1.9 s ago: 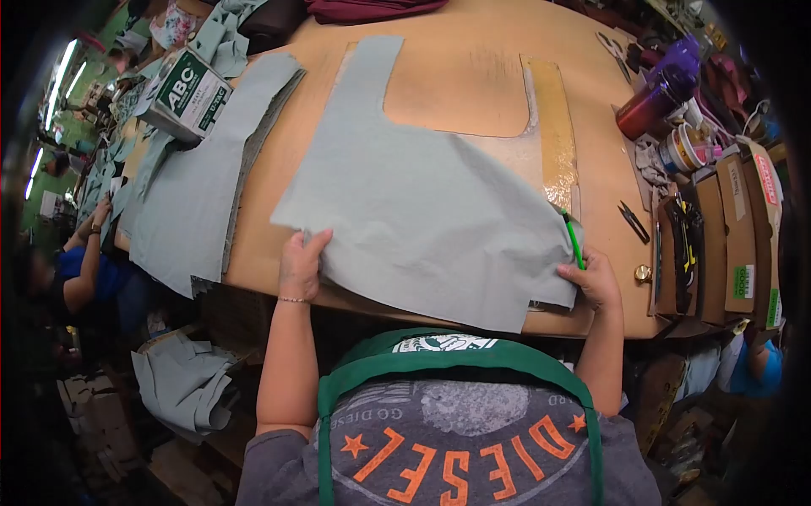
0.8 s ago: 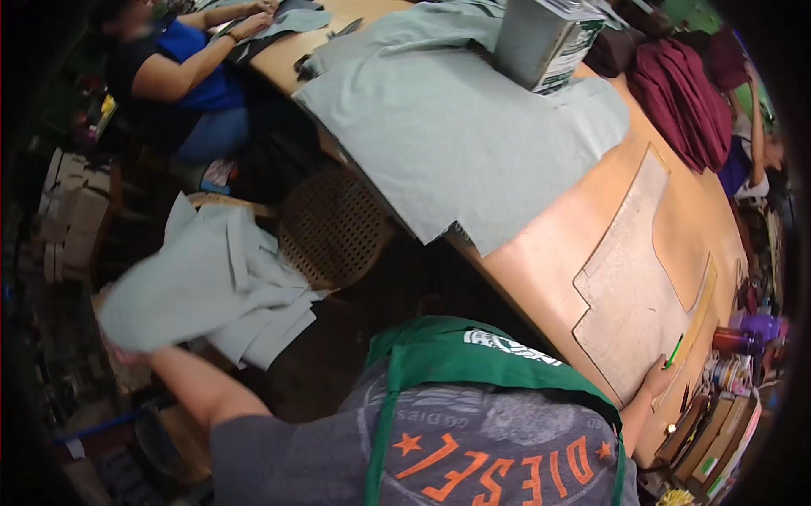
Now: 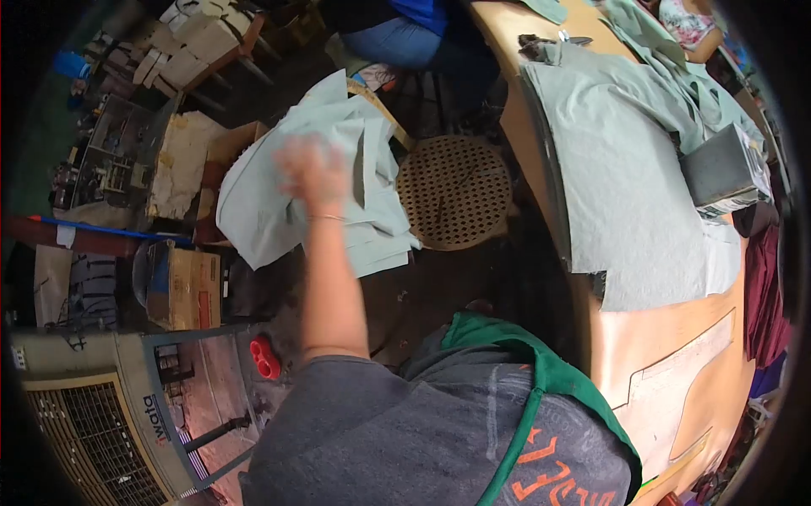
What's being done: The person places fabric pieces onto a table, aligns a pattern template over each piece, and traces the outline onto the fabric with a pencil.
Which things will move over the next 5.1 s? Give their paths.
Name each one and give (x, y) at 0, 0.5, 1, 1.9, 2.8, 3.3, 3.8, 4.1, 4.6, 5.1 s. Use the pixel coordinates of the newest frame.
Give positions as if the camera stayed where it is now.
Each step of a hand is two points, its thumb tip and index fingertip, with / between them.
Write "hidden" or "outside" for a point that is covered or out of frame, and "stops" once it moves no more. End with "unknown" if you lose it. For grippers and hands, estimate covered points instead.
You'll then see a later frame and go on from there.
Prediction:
pale green fabric piece: (276, 183) (297, 169) (311, 145) (323, 156) stops
pale green fabric piece: hidden hidden hidden hidden (694, 250) (685, 240) (668, 232) (684, 190) outside (654, 431)
green pencil: hidden hidden hidden (643, 486) (639, 480) (636, 481) (660, 437) (681, 294) (676, 250) (663, 404)
left hand: (338, 150)/(316, 141) (270, 142)/(264, 140) (326, 167)/(296, 144) (379, 165)/(350, 139) (671, 303)/(666, 294) (666, 294)/(660, 285) (687, 274)/(677, 265) (704, 246)/(694, 246) outside (722, 461)/(735, 438)
right hand: (638, 460)/(634, 469) (640, 457)/(637, 466) (640, 464)/(637, 472) (631, 484)/(627, 490) (630, 480)/(627, 483) (625, 482)/(623, 485) (651, 447)/(647, 443) (691, 314)/(690, 299) (684, 272)/(687, 249) (690, 423)/(693, 413)

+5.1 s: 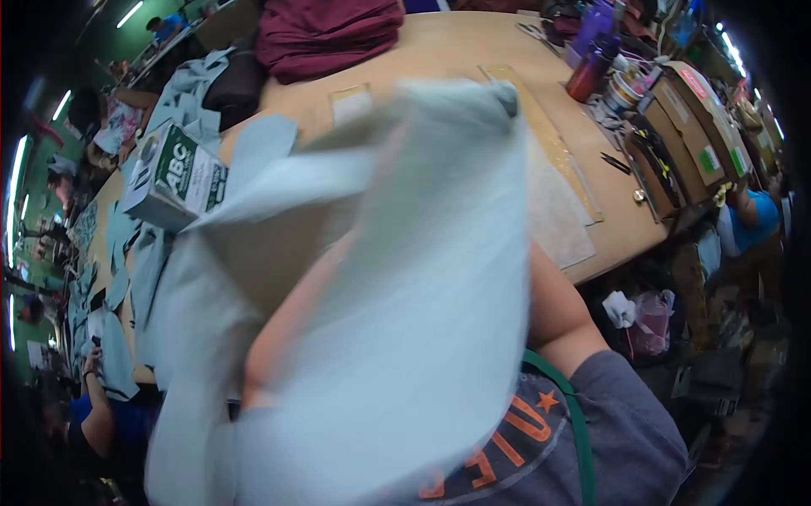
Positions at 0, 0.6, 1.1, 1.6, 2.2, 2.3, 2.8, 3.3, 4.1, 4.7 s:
pale green fabric piece: (405, 291) (508, 229) (483, 220) (474, 225) (475, 227) (472, 222) (429, 29) (437, 66) (478, 195) (475, 205)
green pencil: (402, 236) (593, 209) (594, 91) (568, 171) (593, 203) (591, 198) (596, 2) (611, 60) (590, 181) (591, 183)
left hand: (427, 135)/(405, 97) (396, 293)/(369, 286) (401, 290)/(392, 290) (408, 276)/(415, 283) (398, 267)/(393, 258) (387, 253)/(384, 242) (302, 16)/(314, 15) (330, 65)/(312, 61) (396, 258)/(379, 245) (385, 269)/(372, 274)
right hand: (427, 172)/(419, 165) (592, 220)/(602, 211) (583, 97)/(577, 105) (565, 184)/(579, 177) (581, 226)/(587, 205) (586, 222)/(589, 200) (573, 7)/(568, 3) (591, 71)/(590, 65) (578, 202)/(583, 185) (580, 208)/(587, 188)

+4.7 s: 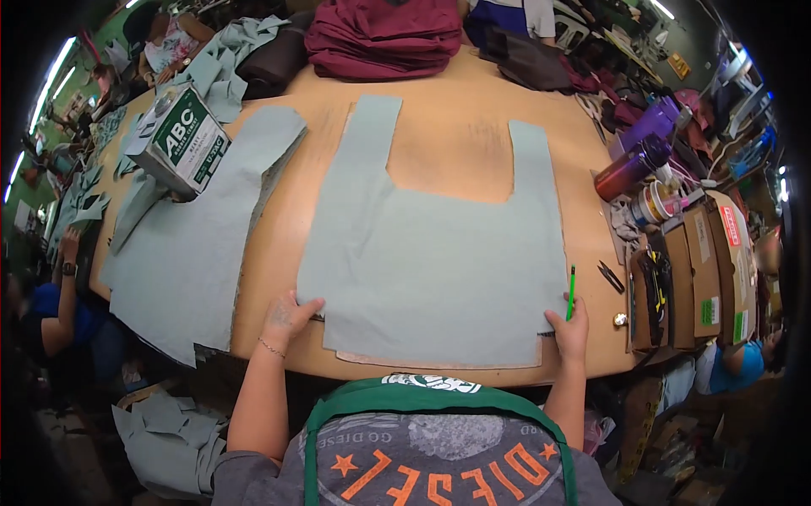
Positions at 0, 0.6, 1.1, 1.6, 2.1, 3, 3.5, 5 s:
pale green fabric piece: (437, 272) (438, 280) (438, 276) (440, 276) (439, 270) (443, 269) (442, 199) (442, 199)
U-shaped cardboard pattern template: (431, 364) (431, 364) (431, 364) (431, 364) (531, 367) (610, 262) (639, 224) (656, 123)
green pencil: (572, 292) (508, 241) (589, 278) (584, 280) (581, 279) (647, 222) (731, 265) (710, 159)
left hand: (321, 302)/(310, 299) (407, 256)/(388, 220) (332, 285)/(306, 254) (319, 304)/(300, 283) (301, 279)/(293, 283) (371, 297)/(336, 259) (385, 298)/(356, 255) (555, 264)/(550, 226)
right hand: (548, 314)/(565, 296) (531, 254)/(530, 239) (581, 287)/(581, 284) (572, 295)/(571, 290) (565, 292)/(562, 293) (633, 229)/(628, 221) (715, 255)/(713, 250) (690, 142)/(676, 127)

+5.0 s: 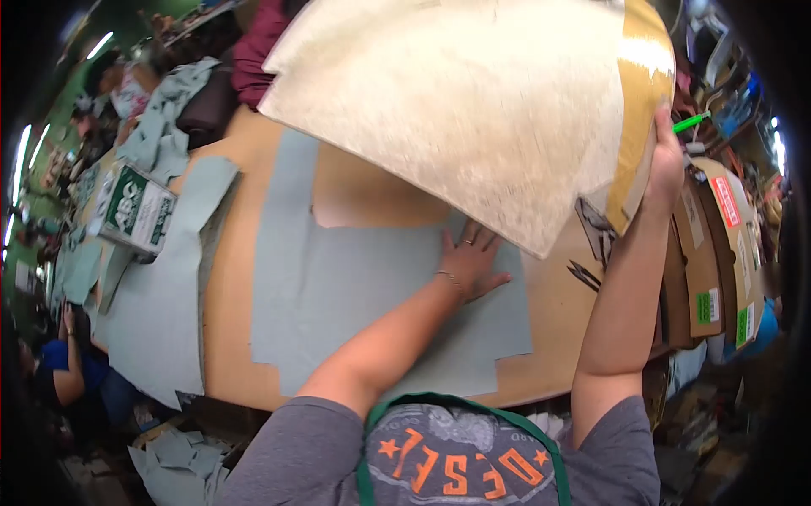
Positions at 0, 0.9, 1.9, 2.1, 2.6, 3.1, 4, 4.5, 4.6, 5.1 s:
U-shaped cardboard pattern template: (482, 108) (377, 331) (367, 312) (368, 311) (370, 309) (382, 296) (357, 315) (385, 295) stops
green pencil: (689, 123) (577, 305) (532, 264) (520, 263) (516, 266) (496, 374) (541, 283) (531, 277) stops
left hand: (510, 276)/(500, 233) (210, 294)/(241, 282) (264, 293)/(249, 268) (268, 289)/(247, 265) (274, 288)/(247, 267) (320, 396)/(317, 370) (259, 295)/(254, 286) (262, 308)/(257, 296) (264, 308)/(257, 294) (267, 304)/(257, 288)
right hand: (658, 105)/(636, 88) (554, 313)/(547, 305) (521, 276)/(529, 266) (517, 276)/(522, 265) (516, 280)/(524, 266) (485, 395)/(504, 375) (526, 302)/(537, 295) (513, 301)/(529, 297) (513, 300)/(530, 294) (513, 303)/(536, 293)

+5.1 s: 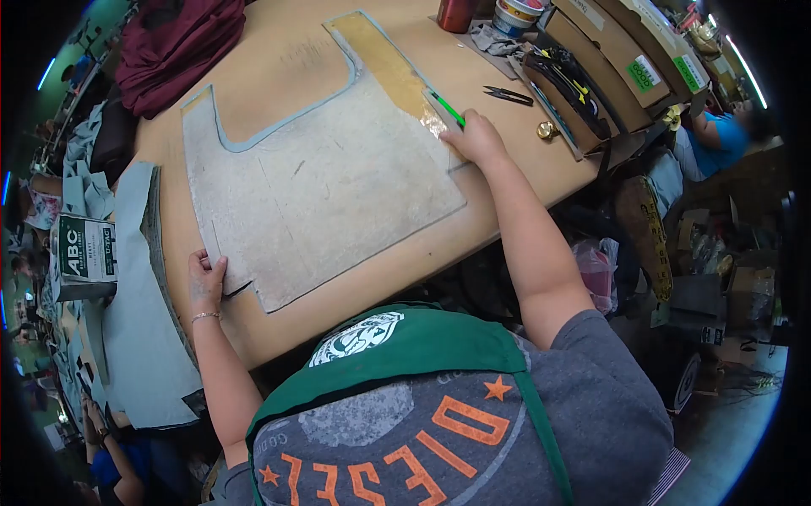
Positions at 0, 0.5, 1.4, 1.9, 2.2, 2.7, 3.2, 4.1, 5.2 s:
U-shaped cardboard pattern template: (319, 190) (311, 199) (303, 204) (302, 205) (310, 195) (312, 200) (309, 198) (303, 197) (298, 205)
green pencil: (447, 109) (449, 132) (454, 119) (448, 125) (442, 129) (443, 128) (444, 126) (447, 127) (453, 123)
left hand: (221, 259)/(208, 251) (211, 251)/(198, 246) (206, 245)/(198, 243) (209, 249)/(191, 238) (213, 251)/(197, 234) (211, 250)/(197, 235) (213, 253)/(196, 236) (213, 254)/(193, 239) (204, 271)/(183, 251)
right hand: (443, 138)/(463, 123) (443, 158)/(462, 149) (452, 136)/(460, 137) (446, 143)/(456, 137) (443, 148)/(455, 137) (442, 154)/(456, 141) (442, 153)/(459, 138) (447, 151)/(458, 137) (453, 143)/(463, 136)

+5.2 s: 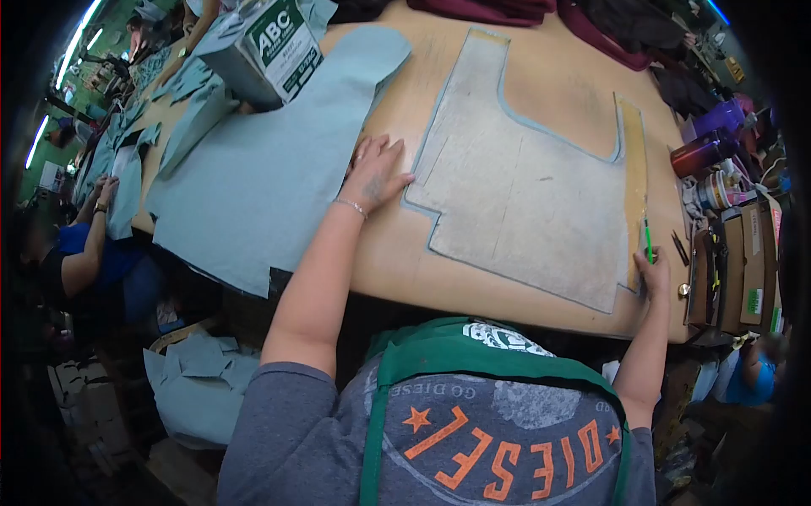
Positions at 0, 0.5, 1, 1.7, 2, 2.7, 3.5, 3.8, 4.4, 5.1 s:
green pencil: (649, 242) (499, 193) (452, 194) (479, 188) (466, 200) (452, 214) (515, 271) (488, 264) (657, 338) (538, 140)
left hand: (409, 178)/(400, 143) (411, 194)/(400, 145) (407, 193)/(400, 145) (407, 193)/(400, 143) (407, 193)/(400, 145) (406, 194)/(400, 145) (408, 193)/(403, 149) (470, 237)/(470, 182) (471, 234)/(464, 186) (489, 213)/(476, 171)
right hand: (640, 254)/(647, 255) (480, 187)/(474, 196) (423, 197)/(430, 197) (449, 196)/(455, 199) (436, 217)/(446, 217) (427, 234)/(435, 234) (480, 263)/(485, 268) (454, 262)/(465, 263) (646, 318)/(643, 321) (518, 141)/(520, 145)

